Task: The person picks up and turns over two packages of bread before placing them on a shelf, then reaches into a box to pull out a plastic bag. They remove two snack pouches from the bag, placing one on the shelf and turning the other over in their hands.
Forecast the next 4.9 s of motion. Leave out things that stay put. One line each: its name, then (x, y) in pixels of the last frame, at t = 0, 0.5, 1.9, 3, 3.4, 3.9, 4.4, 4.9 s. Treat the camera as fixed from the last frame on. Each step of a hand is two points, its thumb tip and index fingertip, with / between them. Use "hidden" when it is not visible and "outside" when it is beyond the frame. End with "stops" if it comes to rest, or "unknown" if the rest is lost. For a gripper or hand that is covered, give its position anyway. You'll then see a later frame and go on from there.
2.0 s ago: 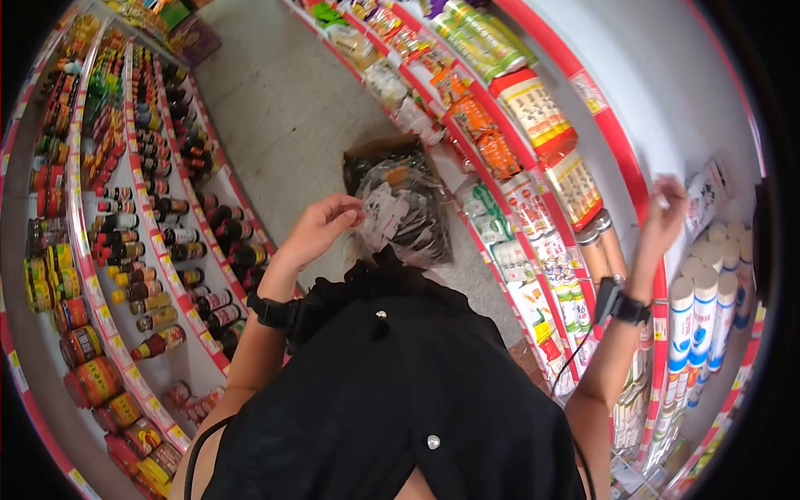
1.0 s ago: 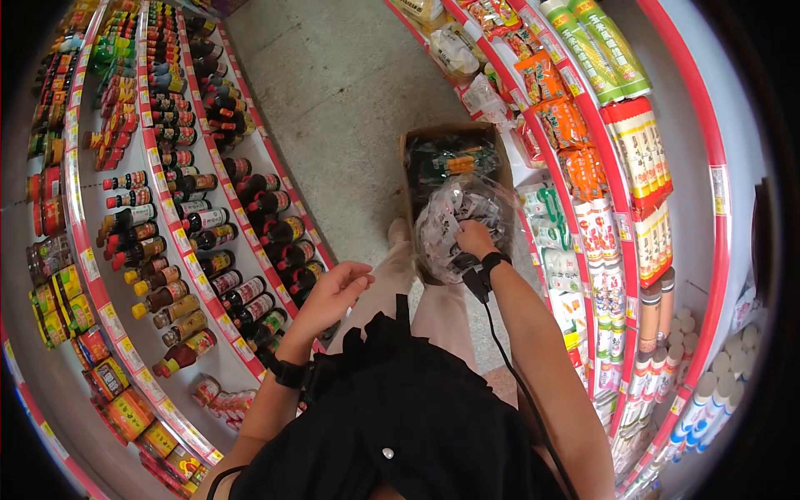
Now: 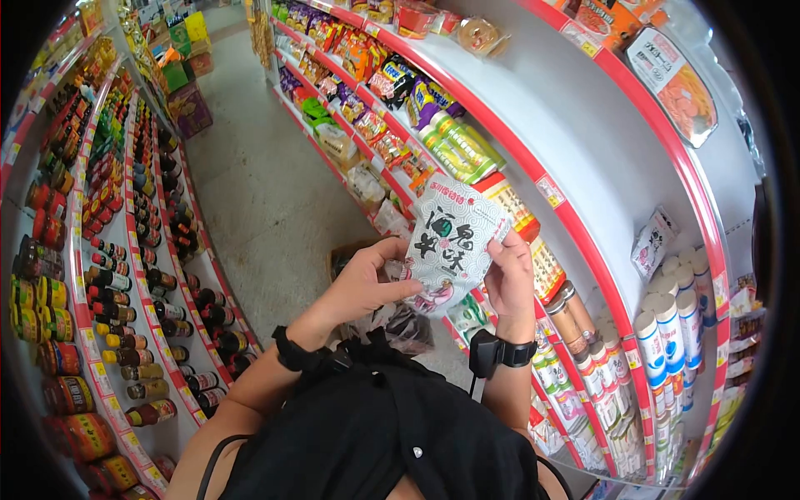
white snack pouch with black calligraphy: (450, 242) (473, 229) (453, 226) (450, 216) (469, 228) (472, 250) (462, 264) (440, 272)
left hand: (422, 288)/(423, 256) (414, 264)/(407, 264) (443, 256)/(437, 225) (447, 270)/(440, 227) (440, 275)/(442, 243) (452, 298)/(454, 265) (438, 263)/(441, 245) (419, 225)/(416, 229)
right hand: (489, 249)/(480, 227) (492, 233)/(488, 216) (477, 254)/(476, 256) (469, 280)/(461, 263) (473, 271)/(470, 250) (491, 254)/(489, 235) (489, 252)/(485, 233) (473, 262)/(475, 251)

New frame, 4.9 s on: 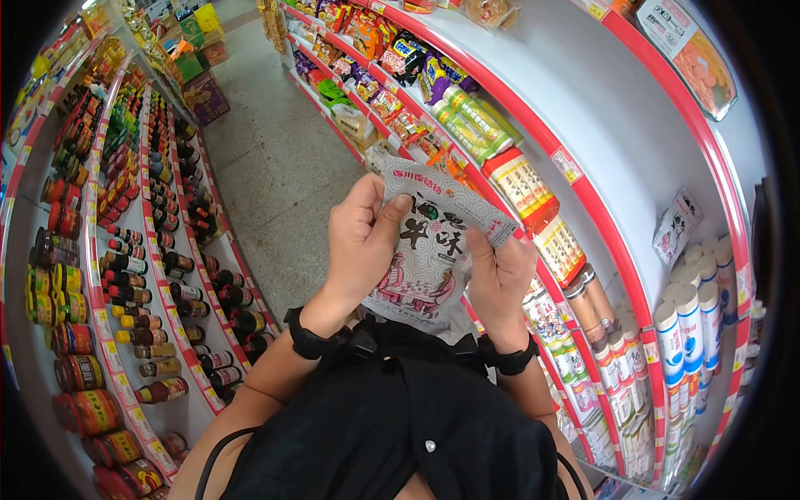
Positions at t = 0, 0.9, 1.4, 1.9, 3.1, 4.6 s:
white snack pouch with black calligraphy: (432, 244) (460, 214) (441, 200) (447, 201) (676, 238) (669, 240)
left hand: (408, 192)/(406, 197) (414, 218)/(394, 233) (404, 213)/(387, 229) (397, 210)/(384, 224) (425, 263)/(425, 266) (344, 290)/(343, 292)
right hand: (470, 234)/(473, 222) (487, 220)/(482, 202) (456, 234)/(451, 210) (469, 229)/(462, 217) (674, 255)/(675, 262) (404, 294)/(399, 286)

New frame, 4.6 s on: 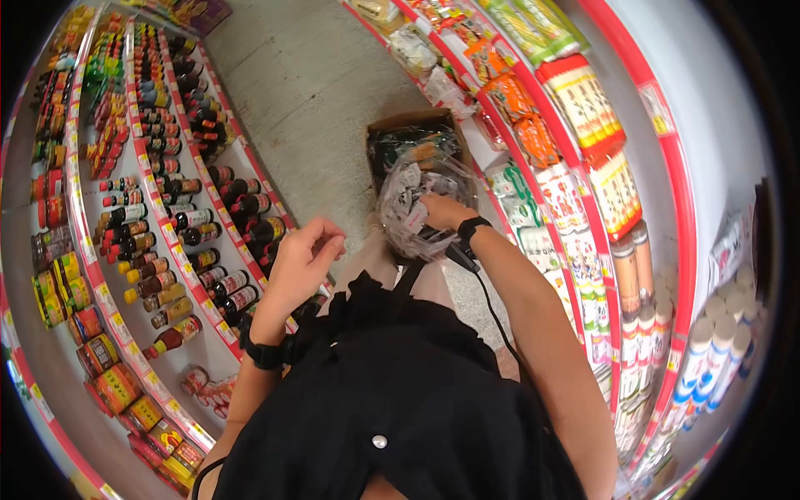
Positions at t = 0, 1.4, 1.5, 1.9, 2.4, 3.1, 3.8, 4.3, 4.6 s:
white snack pouch with black calligraphy: hidden (498, 301) (508, 312) (546, 365) (573, 414) (524, 374) (499, 395) (480, 403) (475, 413)
left hand: (338, 240)/(339, 240) (451, 315)/(470, 285) (464, 326)/(479, 297) (526, 388)/(546, 342) (573, 424)/(615, 381) (551, 328)/(579, 312) (502, 361)/(539, 333) (501, 390)/(536, 352) (493, 402)/(533, 367)
right hand: (428, 215)/(423, 203) (564, 303)/(566, 301) (595, 320)/(612, 301) (552, 380)/(554, 351) (596, 416)/(604, 392) (596, 365)/(589, 336) (574, 396)/(574, 363) (547, 405)/(538, 383) (549, 415)/(549, 382)

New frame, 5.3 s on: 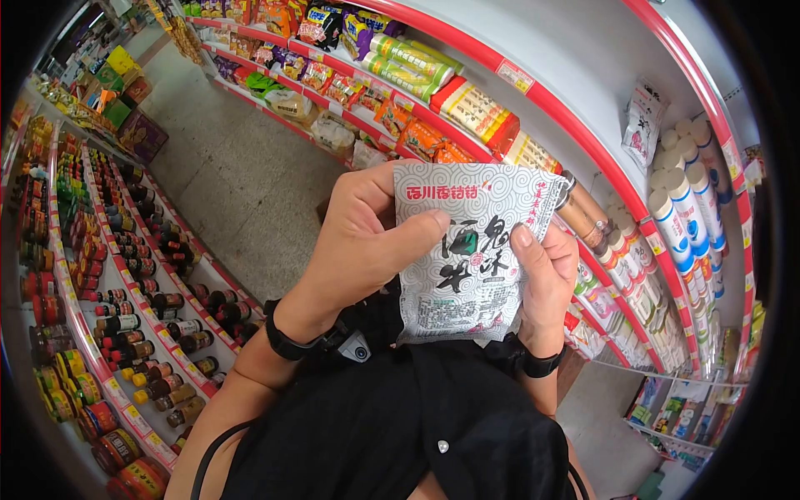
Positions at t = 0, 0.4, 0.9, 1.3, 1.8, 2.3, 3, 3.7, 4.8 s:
white snack pouch with black calligraphy: (469, 252) (472, 253) (470, 253) (466, 255) (457, 258) (458, 258) (453, 264) (452, 263) (469, 211)
left hand: (443, 218)/(458, 183) (439, 221)/(452, 185) (454, 220)/(453, 187) (444, 220)/(452, 185) (449, 223)/(444, 208) (440, 223)/(443, 210) (439, 232)/(444, 221) (431, 228)/(433, 217) (443, 227)/(449, 208)
right hand: (522, 231)/(505, 210) (521, 230)/(504, 210) (517, 228)/(500, 212) (513, 229)/(496, 215) (491, 248)/(478, 233) (491, 246)/(478, 232) (487, 248)/(470, 235) (484, 249)/(470, 242) (512, 212)/(502, 199)

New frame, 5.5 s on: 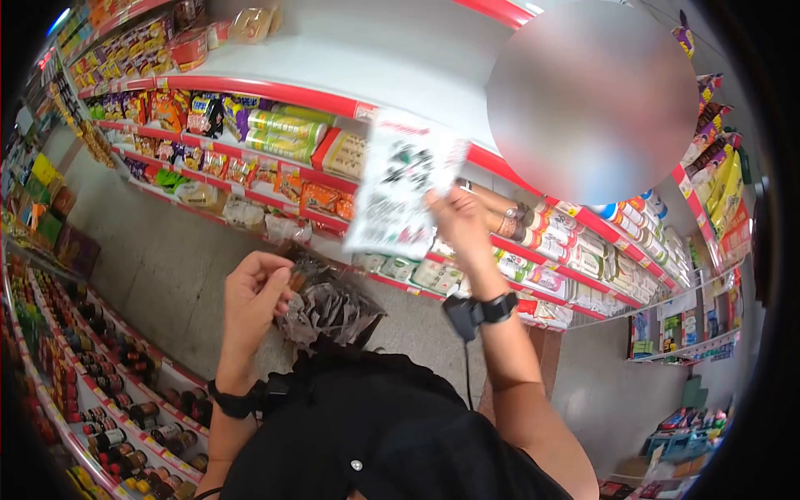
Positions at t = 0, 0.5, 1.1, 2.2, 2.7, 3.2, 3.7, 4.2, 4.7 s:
white snack pouch with black calligraphy: (402, 185) (522, 114) (519, 113) (515, 129) stops
white snack pouch with black calligraphy: hidden hidden hidden hidden (294, 280) (284, 263) (260, 232) (247, 258) (264, 268)
left hand: (283, 269)/(288, 269) (263, 296)/(270, 299) (263, 306)/(271, 310) (215, 339)/(220, 343) (223, 299)/(228, 300) (265, 245)/(269, 236) (227, 223)/(232, 215) (189, 236)/(197, 225) (210, 241)/(225, 230)
right hand: (426, 192)/(421, 196) (539, 120)/(546, 127) (508, 141)/(518, 123) (304, 313)/(310, 304) (320, 272)/(313, 270) (332, 221)/(318, 201) (306, 281)/(293, 256) (310, 281)/(302, 283) (289, 251)/(296, 251)

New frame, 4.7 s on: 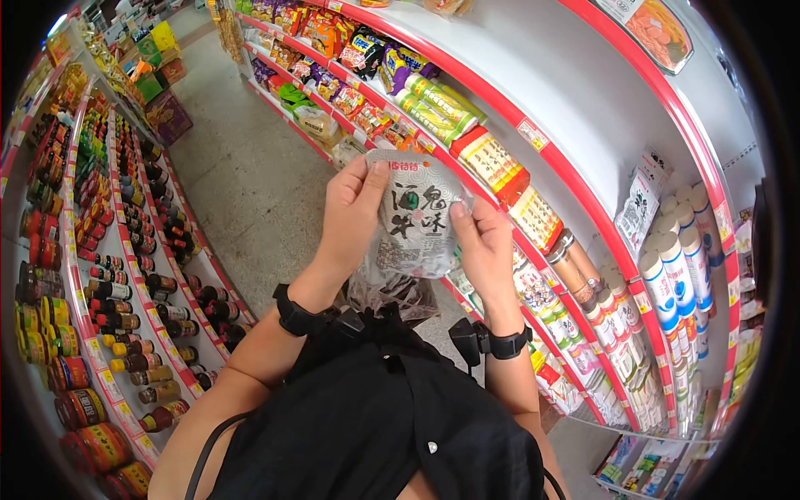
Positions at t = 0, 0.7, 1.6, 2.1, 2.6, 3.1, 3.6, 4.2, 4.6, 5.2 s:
white snack pouch with black calligraphy: (416, 216) (435, 225) (432, 246) (444, 250) (442, 252) (444, 243) (447, 251) (453, 222) (449, 211) (447, 186)
left hand: (383, 164)/(400, 162) (397, 188)/(402, 211) (422, 210)/(430, 197) (437, 232)/(442, 222) (431, 224)/(445, 212) (430, 202)/(438, 196) (418, 184)/(428, 203) (424, 198)/(438, 197) (435, 214)/(445, 206) (439, 239)/(439, 231)
right hand: (446, 213)/(448, 217) (490, 197)/(467, 196) (468, 222)/(459, 202) (458, 232)/(471, 211) (475, 233)/(481, 207) (488, 231)/(486, 217) (522, 209)/(482, 211) (485, 224)/(477, 207) (500, 213)/(474, 212) (467, 235)/(454, 231)

